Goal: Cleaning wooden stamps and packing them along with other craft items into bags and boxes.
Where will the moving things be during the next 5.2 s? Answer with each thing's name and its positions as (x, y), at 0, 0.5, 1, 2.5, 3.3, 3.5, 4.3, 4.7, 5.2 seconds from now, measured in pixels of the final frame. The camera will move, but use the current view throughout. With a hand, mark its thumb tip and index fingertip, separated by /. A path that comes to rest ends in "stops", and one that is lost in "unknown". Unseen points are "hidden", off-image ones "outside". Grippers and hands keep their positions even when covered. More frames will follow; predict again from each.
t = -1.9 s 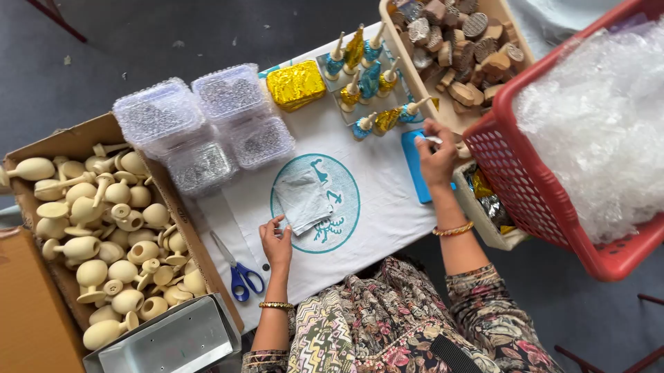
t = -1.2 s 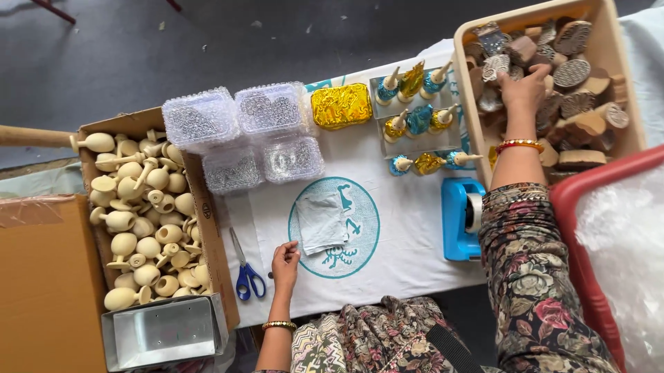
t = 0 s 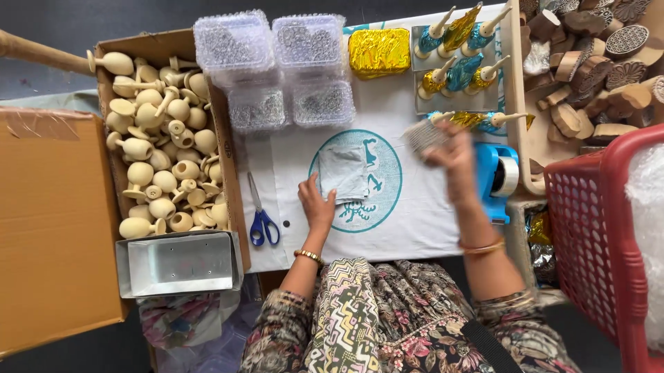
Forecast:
pale blue-grey wiping cloth: (343, 173) (314, 189) (298, 195) (309, 192) (304, 209) (295, 208) (395, 203) (363, 181) (366, 157)
owl-shaped wooden stamp: (423, 137) (357, 184) (349, 194) (347, 180) (347, 180) (347, 180) (351, 183) (352, 185) (355, 192)
dark oval carved wooden stamp: (437, 135) (366, 195) (348, 207) stops
left hand: (334, 191)/(315, 173) (300, 206)/(292, 187) (342, 200)/(354, 180) (297, 195)/(284, 172) (308, 226)/(311, 214) (295, 232)/(299, 226) (359, 189)/(348, 171) (353, 179)/(362, 173) (338, 175)/(355, 167)
right hand: (428, 152)/(443, 123) (362, 189)/(372, 175) (361, 207)/(360, 178) (331, 220)/(331, 199) (312, 230)/(298, 207) (313, 218)/(296, 205) (394, 218)/(397, 201) (359, 191)/(361, 171) (366, 164)/(352, 161)

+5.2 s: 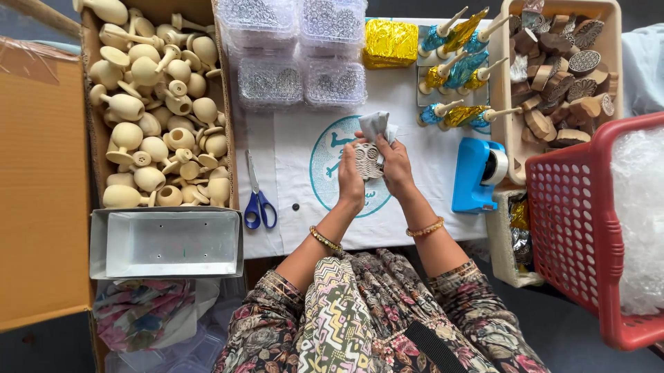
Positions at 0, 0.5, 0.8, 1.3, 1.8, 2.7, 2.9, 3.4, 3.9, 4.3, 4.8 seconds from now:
pale blue-grey wiping cloth: (378, 127) (378, 145) (383, 151) (385, 150) (387, 164) (363, 187) (363, 181) (384, 178) (386, 172) (382, 178) (378, 183)
owl-shaped wooden stamp: (367, 161) (370, 167) (372, 171) (389, 183) (382, 189) (362, 193) (358, 194) (368, 190) (377, 187) (369, 178) (360, 182)
left hand: (348, 145)/(363, 139) (346, 151)/(363, 146) (354, 153)/(356, 154) (393, 170)/(373, 160) (374, 181)/(367, 175) (359, 184)/(357, 173) (358, 187)/(358, 174) (374, 183)/(359, 168) (380, 185)/(376, 164) (371, 173)/(360, 149) (346, 169)/(351, 152)
right hand: (378, 134)/(361, 133) (392, 145)/(372, 131) (392, 159)/(381, 141) (397, 153)/(383, 148) (397, 167)/(388, 162) (367, 198)/(359, 181) (367, 189)/(356, 176) (382, 185)/(377, 168) (386, 171)/(374, 164) (379, 184)/(372, 161) (373, 192)/(374, 165)

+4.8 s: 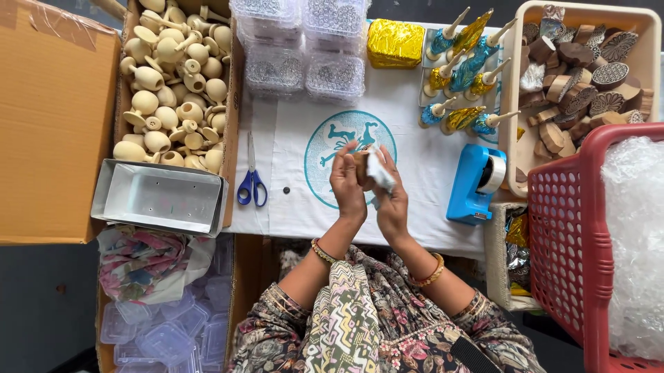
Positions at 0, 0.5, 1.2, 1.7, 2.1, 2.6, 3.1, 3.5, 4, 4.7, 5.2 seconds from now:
pale blue-grey wiping cloth: (380, 172) (387, 163) (373, 169) (371, 181) (390, 158) (375, 178) (381, 176) (378, 164) (402, 150) (381, 166) (367, 177)
owl-shaped wooden stamp: (362, 169) (372, 174) (361, 185) (342, 168) (370, 177) (360, 166) (360, 173) (365, 179) (380, 170) (363, 174) (342, 156)
left hand: (352, 156)/(360, 143) (367, 161)/(370, 152) (349, 164)/(352, 157) (327, 156)/(332, 150) (367, 166)/(371, 156) (343, 153)/(359, 154) (343, 155)/(361, 154) (346, 160)/(362, 158) (375, 168)/(361, 155) (373, 175)/(369, 160) (349, 155)/(340, 147)
right hand: (374, 181)/(377, 154) (388, 171)/(380, 150) (368, 175)/(364, 159) (366, 185)/(364, 165) (390, 157)/(374, 143) (376, 174)/(372, 173) (385, 173)/(382, 170) (382, 162)/(366, 159) (406, 152)/(401, 136) (378, 166)/(373, 157) (367, 181)/(366, 159)

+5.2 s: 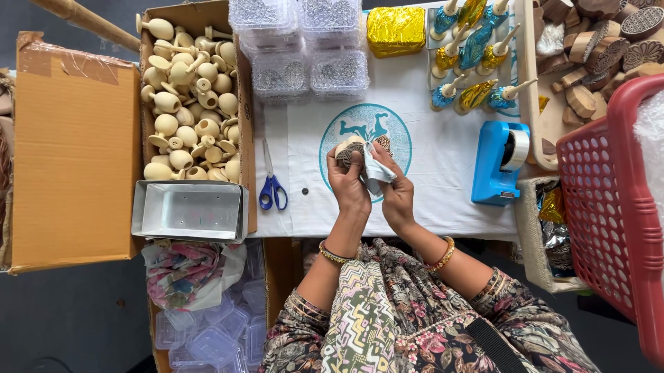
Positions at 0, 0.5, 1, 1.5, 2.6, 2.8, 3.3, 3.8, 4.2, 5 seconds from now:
pale blue-grey wiping cloth: (376, 171) (389, 153) (380, 151) (368, 171) (374, 173) (389, 146) (378, 163) (358, 184) (378, 174) (386, 165)
owl-shaped wooden stamp: (350, 153) (365, 160) (369, 165) hidden (351, 154) (373, 163) (351, 152) (346, 149) (350, 158) (360, 169)
left hand: (356, 151)/(346, 144) (370, 156)/(357, 144) (371, 160)/(369, 144) (351, 157)/(366, 141) (348, 149)/(342, 137) (357, 151)/(363, 138) (344, 153)/(345, 138) (336, 154)/(346, 139) (335, 152)/(354, 141) (370, 170)/(362, 156)
right hand: (377, 175)/(372, 153) (392, 149)/(384, 136) (380, 157)/(375, 138) (365, 172)/(355, 153) (367, 176)/(368, 151) (384, 150)/(378, 132) (370, 172)/(373, 142) (361, 184)/(351, 168) (376, 166)/(368, 152) (388, 166)/(377, 163)

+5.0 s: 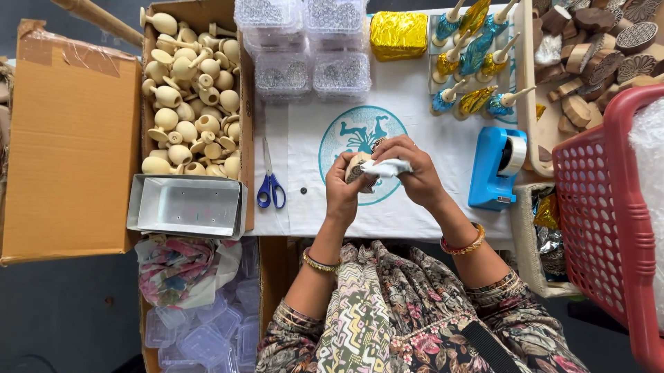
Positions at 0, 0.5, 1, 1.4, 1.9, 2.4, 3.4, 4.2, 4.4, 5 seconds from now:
pale blue-grey wiping cloth: (386, 167) (400, 162) (400, 166) (400, 149) (377, 179) (377, 180) (395, 159) (402, 163) (397, 152) (389, 168)
owl-shaped wooden stamp: (360, 170) (379, 177) (376, 178) (374, 173) (358, 161) (359, 160) (364, 161) (370, 160) stops
left hand: (370, 171)/(362, 158) (382, 181)/(383, 166) (374, 173)/(380, 162) (365, 166)/(375, 158) (344, 157)/(354, 148) (342, 152)/(359, 144) (362, 154)/(365, 146) (368, 153)/(368, 147) (370, 154)/(365, 146) (363, 152)/(367, 137)
right hand: (388, 168)/(377, 164) (403, 159)/(393, 151) (396, 166)/(393, 159) (397, 149)/(392, 144) (382, 173)/(373, 168) (387, 180)/(373, 173) (398, 156)/(390, 148) (406, 160)/(398, 151) (404, 153)/(397, 143) (397, 170)/(389, 156)

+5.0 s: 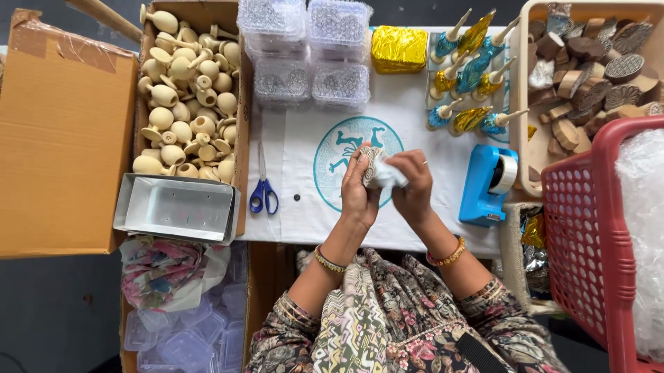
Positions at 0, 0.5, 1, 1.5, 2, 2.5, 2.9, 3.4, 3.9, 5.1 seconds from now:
pale blue-grey wiping cloth: (387, 173) (401, 176) (385, 169) (403, 165) (399, 163) (391, 173) (389, 164) (432, 178) (424, 182) (379, 176)
owl-shaped wooden stamp: (368, 164) (372, 164) (363, 160) (371, 164) (376, 163) (366, 159) (361, 157) (326, 161) stops
dark oval carved wooden stamp: (379, 153) (379, 153) (379, 153) (379, 153) (379, 153) (379, 153) (379, 153) (379, 153) (395, 153) hidden
left hand: (361, 156)/(366, 141) (360, 155)/(356, 150) (370, 161)/(359, 147) (372, 164)/(370, 150) (373, 163)/(366, 157) (367, 161)/(364, 146) (355, 155)/(358, 142) (334, 163)/(316, 153) (393, 174)/(392, 159) (363, 164)/(379, 160)
right hand: (395, 176)/(388, 161) (393, 169)/(395, 162) (387, 169)/(383, 149) (395, 160)/(394, 152) (396, 160)/(391, 145) (382, 168)/(378, 160) (389, 166)/(382, 157) (431, 169)/(431, 163) (430, 177)/(429, 171) (380, 177)/(367, 162)

